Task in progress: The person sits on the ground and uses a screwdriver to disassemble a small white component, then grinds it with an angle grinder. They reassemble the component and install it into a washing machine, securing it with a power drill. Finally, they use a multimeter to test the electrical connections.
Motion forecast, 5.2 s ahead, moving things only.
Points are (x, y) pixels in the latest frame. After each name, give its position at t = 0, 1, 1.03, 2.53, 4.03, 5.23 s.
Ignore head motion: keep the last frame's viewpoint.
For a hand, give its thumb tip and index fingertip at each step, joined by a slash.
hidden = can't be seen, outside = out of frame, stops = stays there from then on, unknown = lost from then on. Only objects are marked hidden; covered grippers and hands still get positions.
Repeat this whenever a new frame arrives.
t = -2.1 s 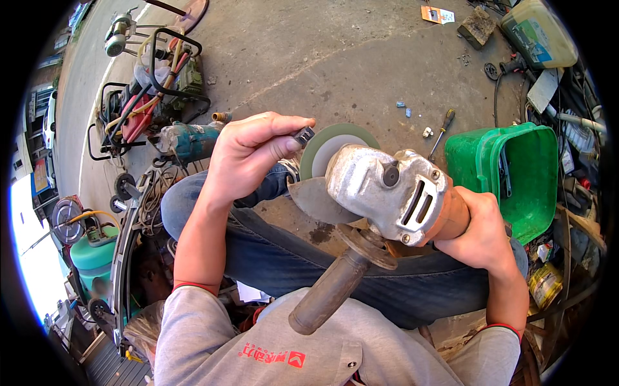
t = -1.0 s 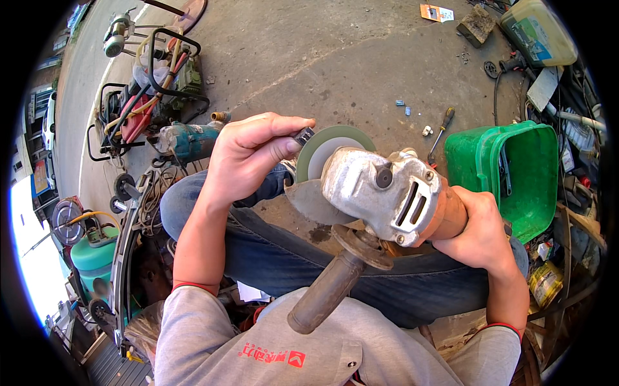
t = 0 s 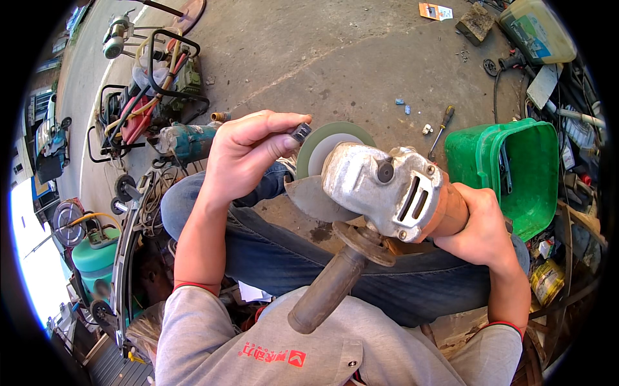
orange cordless angle grinder: (424, 203) (455, 142) (458, 135) (356, 69) stops
small black microswitch: (302, 132) (283, 115) (281, 113) (308, 146) (373, 83) (411, 121)
white plastic switch housing: (427, 129) hidden hidden hidden (393, 114) (389, 130)
left hand: (292, 141)/(306, 119) (276, 129)/(291, 110) (274, 128)/(290, 109) (306, 152)/(314, 141) (359, 95)/(362, 63) (380, 146)/(387, 100)
right hand: (436, 227)/(442, 207) (454, 191)/(456, 172) (457, 184)/(458, 168) (420, 134)/(432, 131) (428, 109)/(419, 59) (422, 142)/(419, 106)

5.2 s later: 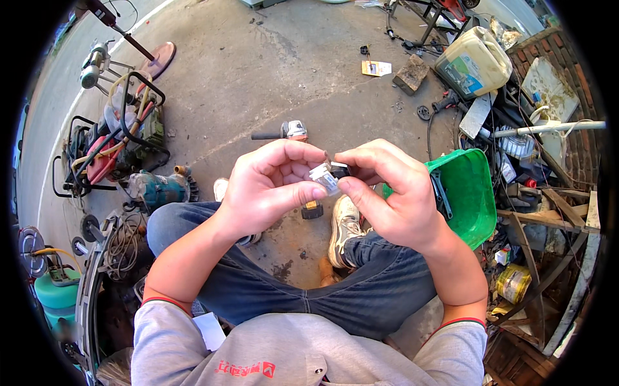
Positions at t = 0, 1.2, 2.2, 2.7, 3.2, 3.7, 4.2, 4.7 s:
small black microswitch: (339, 170) (336, 173) (332, 173) (331, 181) (331, 186) (331, 181) (333, 172) (328, 179)
white plastic switch housing: (324, 178) (323, 173) (335, 162) (334, 168) (332, 173) (332, 168) (333, 160) (329, 170)
left hand: (318, 189)/(323, 157) (316, 186)/(322, 165) (321, 188)/(324, 149) (320, 195)/(326, 154) (323, 200)/(328, 159) (324, 192)/(328, 154) (326, 186)/(320, 141) (328, 192)/(325, 153)
right hand: (347, 183)/(343, 159) (338, 181)/(342, 171) (347, 185)/(355, 144) (340, 192)/(345, 160) (343, 193)/(345, 166) (342, 187)/(343, 156) (339, 187)/(335, 149) (332, 194)/(337, 161)

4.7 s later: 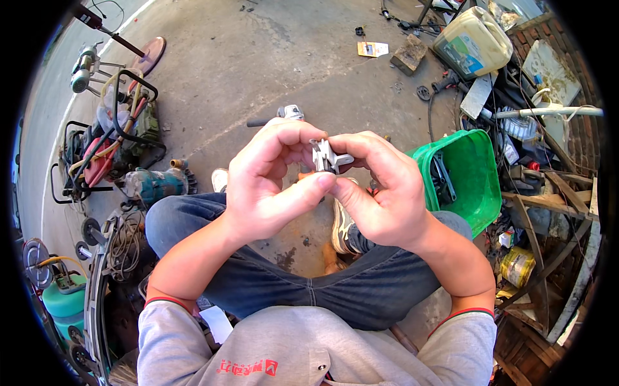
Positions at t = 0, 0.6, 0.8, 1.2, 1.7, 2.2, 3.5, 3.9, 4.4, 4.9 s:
small black microswitch: (327, 165) (351, 152) (338, 153) (345, 144) (350, 143) (350, 145) (343, 153) (345, 150) (347, 135) (344, 145)
white plastic switch housing: (327, 155) (336, 152) (324, 152) (327, 148) (333, 147) (338, 153) (326, 154) (328, 155) (329, 141) (327, 147)
left hand: (327, 180)/(322, 137) (335, 168)/(332, 128) (318, 156)/(314, 128) (329, 173)/(323, 120) (336, 168)/(338, 117) (329, 185)/(338, 130) (323, 174)/(329, 131) (326, 175)/(333, 134) (330, 170)/(323, 110) (330, 172)/(329, 118)
right hand: (332, 182)/(336, 145) (354, 169)/(343, 132) (341, 172)/(335, 142) (342, 161)/(338, 142) (349, 154)/(346, 145) (352, 148)/(344, 147) (346, 154)/(346, 149) (347, 154)/(344, 150) (344, 148)/(347, 140) (345, 154)/(349, 146)

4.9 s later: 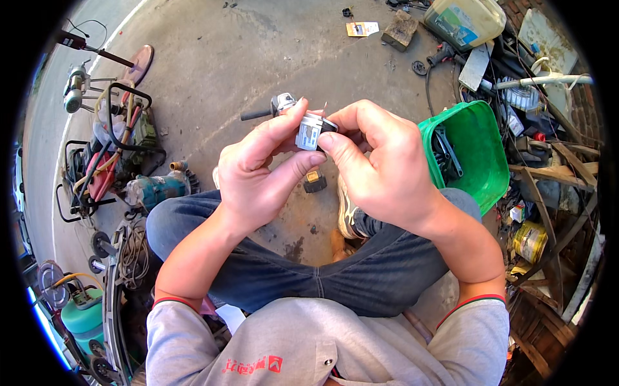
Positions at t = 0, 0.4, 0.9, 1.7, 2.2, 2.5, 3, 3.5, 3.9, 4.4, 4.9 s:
small black microswitch: (328, 128) (324, 126) (310, 140) (306, 143) (306, 145) (315, 142) (311, 143) (317, 139) (323, 132) stops
left hand: (317, 158)/(307, 101) (317, 158)/(304, 101) (296, 148)/(300, 102) (295, 149)/(300, 104) (300, 151)/(305, 107) (310, 158)/(301, 100) (293, 148)/(292, 101) (296, 146)/(293, 115) (302, 152)/(301, 109) (301, 151)/(302, 106) (295, 125)/(315, 113)
right hand: (328, 137)/(332, 128) (325, 137)/(327, 129) (323, 154)/(323, 129) (312, 158)/(321, 117) (317, 160)/(325, 132) (317, 157)/(315, 125) (313, 156)/(308, 133) (323, 155)/(319, 120) (329, 145)/(327, 127) (327, 146)/(325, 135) (335, 141)/(323, 104)

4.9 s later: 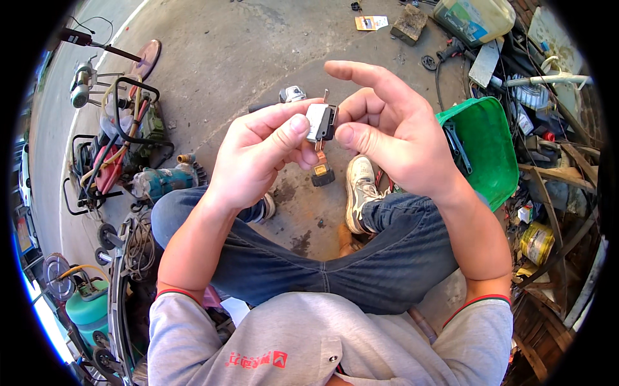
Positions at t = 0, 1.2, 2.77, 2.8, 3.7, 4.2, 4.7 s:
small black microswitch: (330, 123) (326, 146) hidden hidden (327, 140) (323, 150) (327, 138)
white plastic switch housing: (317, 122) (318, 147) (319, 146) (319, 146) (323, 150) (319, 162) (322, 152)
left hand: (299, 116)/(321, 105) (331, 180)/(316, 135) (309, 160)/(310, 129) (308, 159)/(310, 130) (311, 163)/(315, 125) (310, 162)/(313, 134) (311, 173)/(310, 124)
right hand: (340, 133)/(329, 96) (328, 159)/(338, 141) (334, 156)/(331, 129) (334, 156)/(331, 130) (344, 151)/(338, 121) (337, 157)/(335, 132) (338, 152)/(343, 121)

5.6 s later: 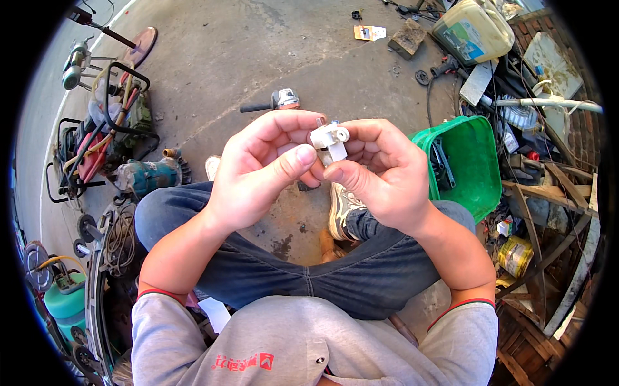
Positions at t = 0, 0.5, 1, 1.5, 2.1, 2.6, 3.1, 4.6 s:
small black microswitch: (327, 144) (323, 144) (327, 150) (297, 161) (275, 161) (294, 151) (311, 155) (300, 174)
white plastic switch housing: (330, 139) (328, 139) (315, 145) (288, 161) (268, 161) (285, 150) (299, 154) (294, 175)
black and yellow screwdriver: (399, 128) (399, 128) (399, 128) (399, 128) (378, 140) (413, 103) (488, 205) (411, 198)
left hand: (306, 149)/(320, 119) (305, 133)/(319, 122) (313, 146)/(324, 123) (310, 170)/(316, 153) (286, 166)/(277, 163) (304, 165)/(304, 143) (332, 173)/(329, 143) (321, 187)/(313, 168)
right hand: (332, 168)/(335, 133) (345, 150)/(328, 134) (333, 169)/(325, 139) (430, 117)/(423, 108) (366, 163)/(375, 156) (392, 108)/(391, 107) (440, 151)/(428, 140) (342, 195)/(342, 187)

